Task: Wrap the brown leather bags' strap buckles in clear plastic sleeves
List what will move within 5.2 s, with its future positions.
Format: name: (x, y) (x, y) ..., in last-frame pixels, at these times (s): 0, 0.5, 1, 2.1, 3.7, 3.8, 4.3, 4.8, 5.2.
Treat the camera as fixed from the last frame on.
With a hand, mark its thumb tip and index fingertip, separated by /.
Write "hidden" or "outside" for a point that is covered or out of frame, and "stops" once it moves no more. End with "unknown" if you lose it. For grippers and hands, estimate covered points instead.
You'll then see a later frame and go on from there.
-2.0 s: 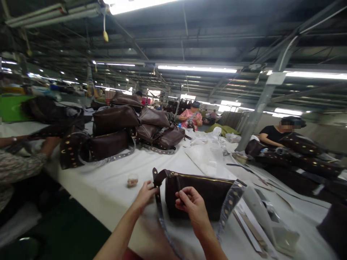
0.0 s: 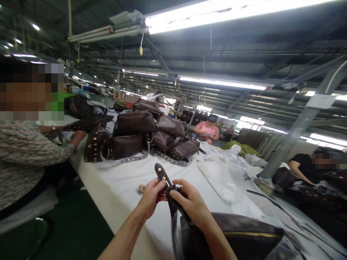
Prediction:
brown leather bag with studded strap: (230, 235) (231, 229) (216, 219) (221, 212) (225, 216) (222, 216) (220, 215) (218, 207) (214, 205)
left hand: (167, 181)/(167, 185) (181, 201)/(179, 194) (167, 194)/(160, 178) (203, 194)/(201, 190) (201, 193)/(198, 198) (203, 196)/(200, 203) (204, 215)/(203, 223) (199, 197)/(194, 198) (192, 200)/(186, 193)
right hand: (171, 192)/(171, 186) (182, 173)/(178, 172) (192, 159)/(191, 161) (210, 232)/(205, 204) unknown

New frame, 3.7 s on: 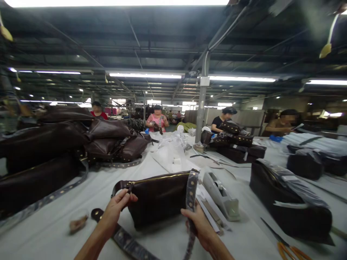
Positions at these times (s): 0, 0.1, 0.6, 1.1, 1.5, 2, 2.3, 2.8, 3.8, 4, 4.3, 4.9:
brown leather bag with studded strap: (160, 199) (160, 199) (159, 199) (155, 194) (156, 193) (155, 191) (154, 192) (153, 193) stops
small clear plastic sleeve: hidden hidden hidden hidden (199, 186) (189, 198) (178, 210) (119, 232) (118, 233) (119, 230) (120, 231) (122, 229)
left hand: (133, 193)/(135, 198) (133, 196)/(135, 203) (137, 214)/(142, 221) (134, 197)/(134, 199) (132, 203)/(129, 199) (131, 204)/(129, 202) (145, 219)/(151, 219) (119, 220)/(125, 226) (122, 221)/(121, 228) (123, 218)/(124, 224) (124, 216)/(126, 222) (124, 224)/(118, 232)

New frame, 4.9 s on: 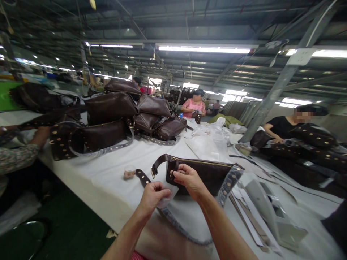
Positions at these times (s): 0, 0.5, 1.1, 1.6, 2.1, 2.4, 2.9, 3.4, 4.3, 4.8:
brown leather bag with studded strap: (202, 178) (203, 177) (202, 177) (202, 177) (202, 176) (201, 176) (205, 178) (209, 182) (212, 183) (212, 183)
small clear plastic sleeve: (168, 194) (168, 190) (170, 192) (171, 194) (171, 194) (170, 190) (172, 188) (173, 179) (170, 165) (172, 164)
left hand: (170, 191)/(164, 194) (168, 189)/(160, 193) (170, 191)/(169, 195) (173, 191)/(171, 195) (175, 183)/(174, 188) (175, 179)/(173, 183) (175, 174)/(174, 180) (171, 168)/(170, 178) (171, 171)/(170, 172) (171, 168)/(171, 174)
right hand: (174, 173)/(176, 172) (175, 173)/(177, 172) (174, 174)/(177, 173) (174, 174)/(177, 173) (174, 175)/(178, 175) (180, 166)/(181, 171) (182, 169)/(173, 162) (184, 172)/(176, 166) (174, 169)/(174, 169) (175, 167)/(176, 167)

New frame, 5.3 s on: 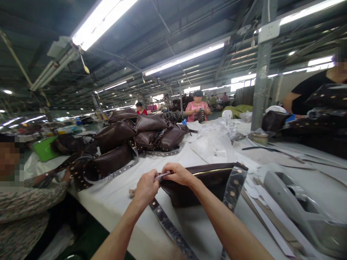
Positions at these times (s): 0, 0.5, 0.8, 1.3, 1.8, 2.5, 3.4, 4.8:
brown leather bag with studded strap: (200, 185) (198, 185) (199, 183) (195, 183) (193, 184) (187, 184) stops
small clear plastic sleeve: (162, 176) (161, 177) (160, 175) (164, 165) (164, 165) (162, 162) (158, 163) (162, 164)
left hand: (158, 180)/(159, 184) (157, 182)/(161, 181) (162, 176)/(162, 176) (163, 171)/(164, 169) (163, 169)/(165, 169) (162, 168)/(163, 170) (161, 166)/(162, 163) (158, 160)/(158, 160)
right hand: (164, 178)/(162, 178) (163, 180)/(166, 181) (162, 177)/(166, 180) (164, 172)/(169, 175) (170, 166)/(167, 160) (161, 162)/(164, 163) (163, 166)/(165, 169) (164, 168)/(165, 171)

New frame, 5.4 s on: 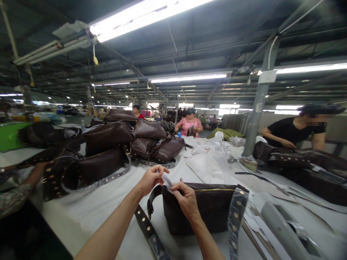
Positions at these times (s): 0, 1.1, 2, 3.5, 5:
brown leather bag with studded strap: (199, 209) (202, 209) (215, 228) (212, 256) hidden
small clear plastic sleeve: (168, 183) (174, 189) outside outside hidden
left hand: (164, 177)/(160, 177) (174, 183)/(176, 188) (181, 248)/(179, 255) (166, 258)/outside unknown
right hand: (174, 190)/(172, 193) (173, 186)/(171, 186) (183, 259)/(175, 256) (169, 259)/(161, 259) unknown

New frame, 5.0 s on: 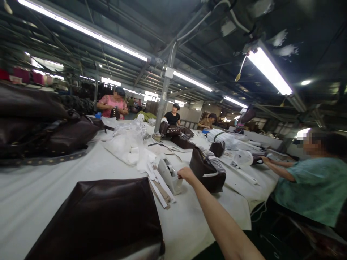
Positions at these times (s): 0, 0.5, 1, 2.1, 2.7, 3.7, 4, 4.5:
piece of clear tape: hidden (181, 177) (181, 199) outside hidden hidden hidden hidden

